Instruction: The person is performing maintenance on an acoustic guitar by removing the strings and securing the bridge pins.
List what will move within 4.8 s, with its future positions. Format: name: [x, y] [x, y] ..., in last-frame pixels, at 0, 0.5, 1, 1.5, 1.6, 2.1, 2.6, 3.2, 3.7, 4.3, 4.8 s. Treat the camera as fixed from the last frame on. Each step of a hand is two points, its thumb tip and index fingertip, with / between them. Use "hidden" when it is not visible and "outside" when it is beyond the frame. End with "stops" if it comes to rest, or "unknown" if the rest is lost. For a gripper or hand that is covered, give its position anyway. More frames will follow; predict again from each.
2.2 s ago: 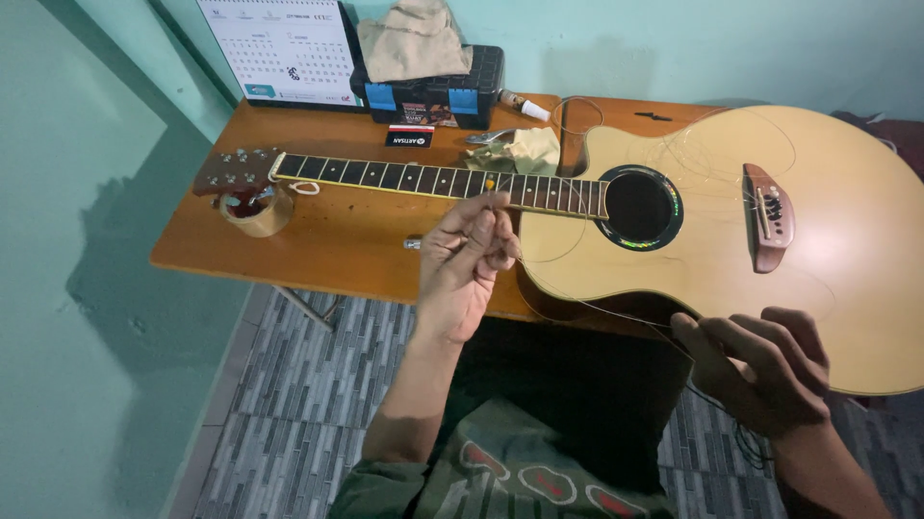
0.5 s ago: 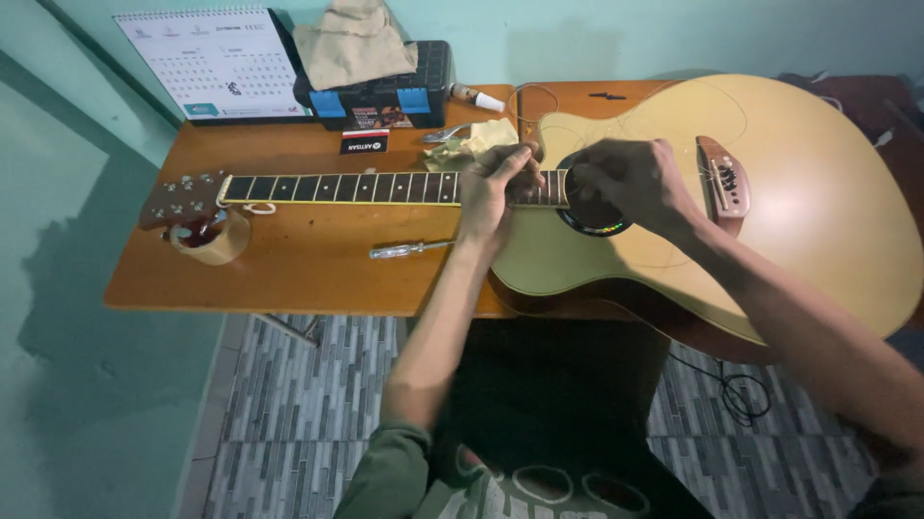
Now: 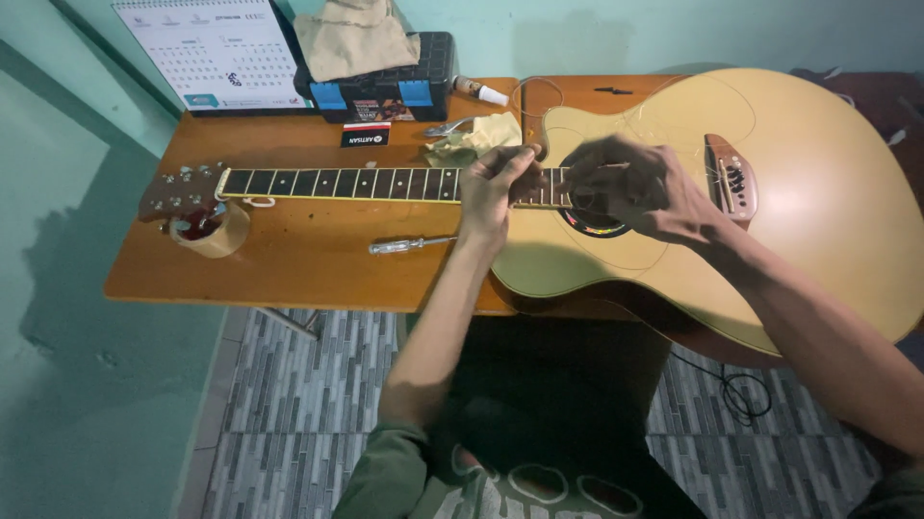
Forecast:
thin metal guitar string: [563, 195] [500, 152] [448, 147] [508, 193] [508, 193] [480, 166] [485, 174] [509, 225] [517, 217] [480, 177] [509, 198]
left hand: [531, 152]/[532, 148] [466, 137]/[467, 137] [407, 147]/[409, 139] [479, 170]/[484, 165] [480, 169]/[483, 167] [459, 166]/[459, 159] [455, 175]/[459, 168] [486, 193]/[489, 184] [483, 202]/[494, 190] [449, 187]/[451, 173] [476, 182]/[479, 171]
right hand: [609, 204]/[573, 174] [622, 113]/[635, 94] [752, 85]/[835, 26] [530, 160]/[518, 162] [538, 170]/[526, 138] [768, 96]/[677, 69] [695, 69]/[666, 61] [547, 207]/[521, 195] [529, 182]/[522, 178] outside/[836, 25] [541, 181]/[524, 155]

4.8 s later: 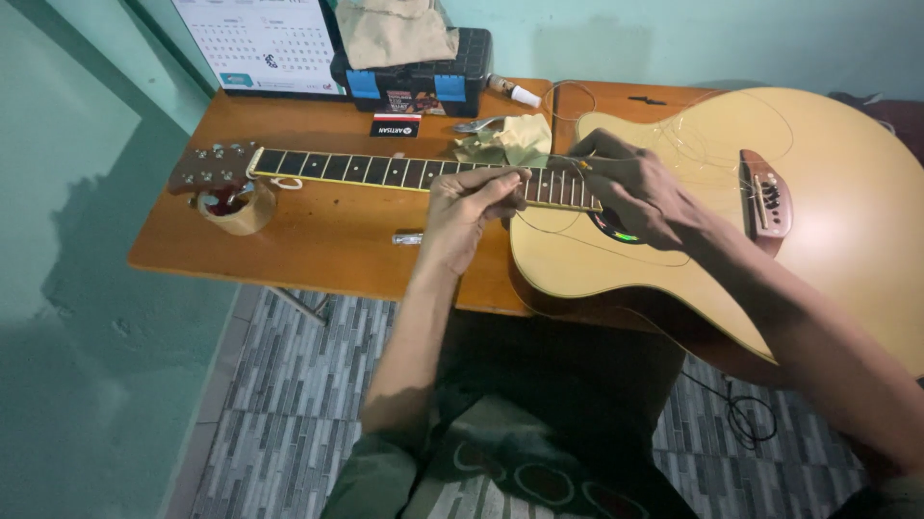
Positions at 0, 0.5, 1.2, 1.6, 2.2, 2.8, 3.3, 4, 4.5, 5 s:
thin metal guitar string: [549, 198] [550, 190] [545, 177] [525, 162] [563, 182] [555, 190] [564, 198] [563, 192] [537, 149] [561, 206]
left hand: [517, 179]/[520, 168] [518, 176]/[521, 168] [511, 180]/[518, 170] [486, 159]/[491, 151] [519, 161]/[529, 147] [521, 166]/[528, 158] [551, 181]/[556, 167] [540, 177]/[553, 167] [499, 158]/[511, 153] [540, 176]/[556, 175]
right hand: [583, 183]/[567, 156] [589, 155]/[578, 157] [638, 151]/[628, 154] [760, 55]/[739, 42] [622, 128]/[613, 118] [645, 119]/[604, 87] [666, 106]/[659, 50] [589, 142]/[574, 162] outside/[837, 33] [574, 182]/[566, 175]

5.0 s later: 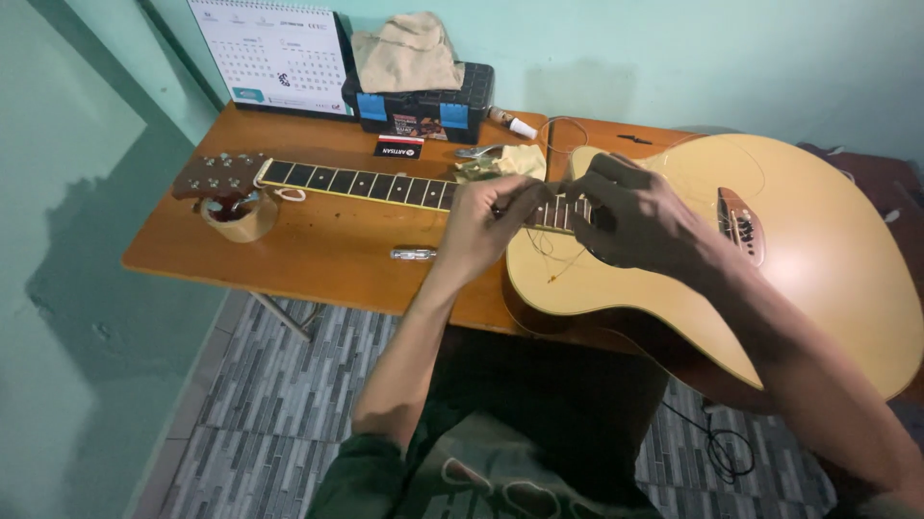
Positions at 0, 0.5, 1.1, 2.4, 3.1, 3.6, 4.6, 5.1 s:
thin metal guitar string: [559, 226] [546, 199] [559, 214] [538, 181] [550, 224] [556, 222] [566, 210] [577, 216]
left hand: [541, 198]/[555, 198] [521, 186]/[534, 191] [552, 208]/[556, 212] [508, 175]/[522, 188] [554, 194]/[557, 209] [550, 189]/[554, 201] [533, 200]/[548, 189] [545, 205]/[562, 195]
right hand: [572, 204]/[566, 198] [796, 94]/[782, 100] [593, 210]/[597, 162] [729, 111]/[705, 100] [575, 222]/[567, 210] [689, 153]/[633, 141] [670, 130]/[661, 113] [642, 187]/[630, 182]

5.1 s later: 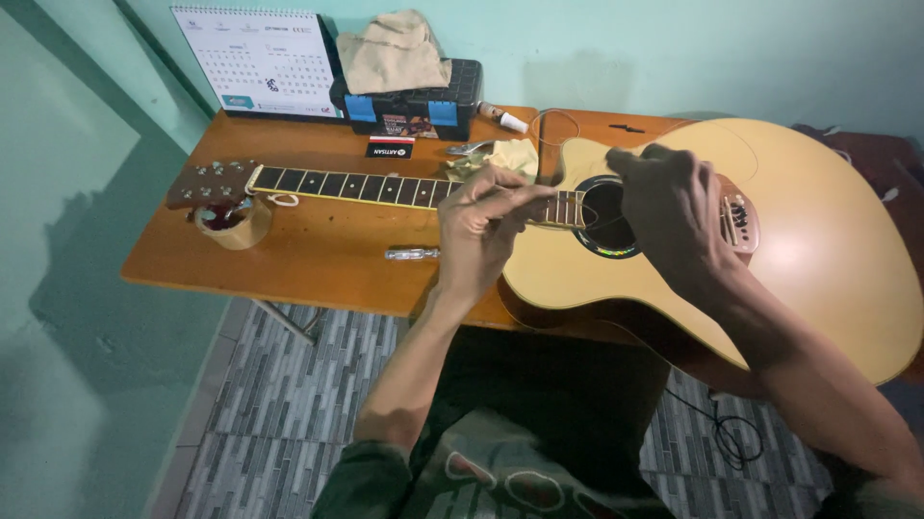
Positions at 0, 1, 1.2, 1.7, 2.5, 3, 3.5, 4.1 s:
thin metal guitar string: [566, 209] [564, 203] [534, 183] [555, 205] [545, 194] [559, 222] [561, 229] [560, 216]
left hand: [532, 199]/[548, 188] [534, 204]/[537, 188] [497, 184]/[509, 186] [527, 185]/[535, 178] [510, 181]/[509, 177] [550, 200]/[553, 192] [552, 198]/[550, 190] [533, 200]/[542, 189]
right hand: [631, 177]/[618, 172] [595, 177]/[584, 179] [633, 148]/[619, 146] [611, 179]/[585, 191] [636, 157]/[642, 120] [593, 191]/[569, 203] [568, 207]/[557, 203] [609, 156]/[610, 153]

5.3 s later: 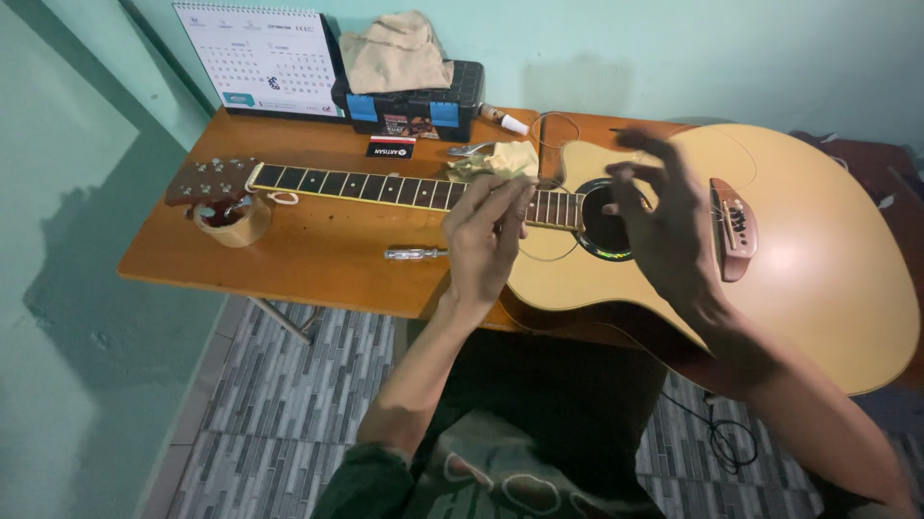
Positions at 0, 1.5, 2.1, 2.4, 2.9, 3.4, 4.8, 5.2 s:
thin metal guitar string: [549, 223] [572, 243] [585, 277] [576, 290] [556, 283] [548, 294] [557, 283] [565, 301]
left hand: [524, 191]/[533, 179] [543, 220]/[554, 214] [555, 243]/[568, 226] [555, 255]/[556, 247] [550, 254]/[553, 251] [561, 270]/[562, 268] [564, 264]/[569, 256] [560, 264]/[569, 257]
right hand: [621, 163]/[625, 125] [574, 221]/[574, 219] [568, 241]/[576, 244] [570, 255]/[584, 255] [592, 274]/[580, 251] [581, 275]/[575, 268] [591, 239]/[574, 231] [577, 259]/[577, 252]

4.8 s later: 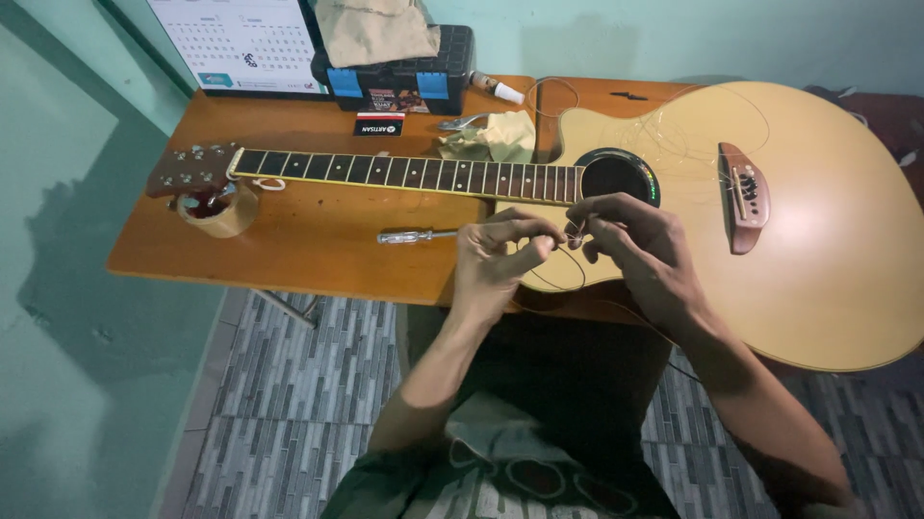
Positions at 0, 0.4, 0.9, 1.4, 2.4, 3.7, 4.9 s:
thin metal guitar string: [554, 267] [564, 285] [563, 284] [555, 283] [583, 309] [622, 330] [596, 309]
left hand: [562, 246]/[567, 237] [557, 245]/[566, 238] [561, 251]/[565, 242] [563, 254]/[569, 247] [571, 264]/[577, 253] [586, 285]/[609, 285] [577, 271]/[592, 273]
right hand: [590, 218]/[571, 210] [575, 240]/[575, 232] [578, 237]/[576, 241] [595, 263]/[579, 255] [590, 248]/[580, 244] [609, 273]/[591, 282] [580, 260]/[585, 216]

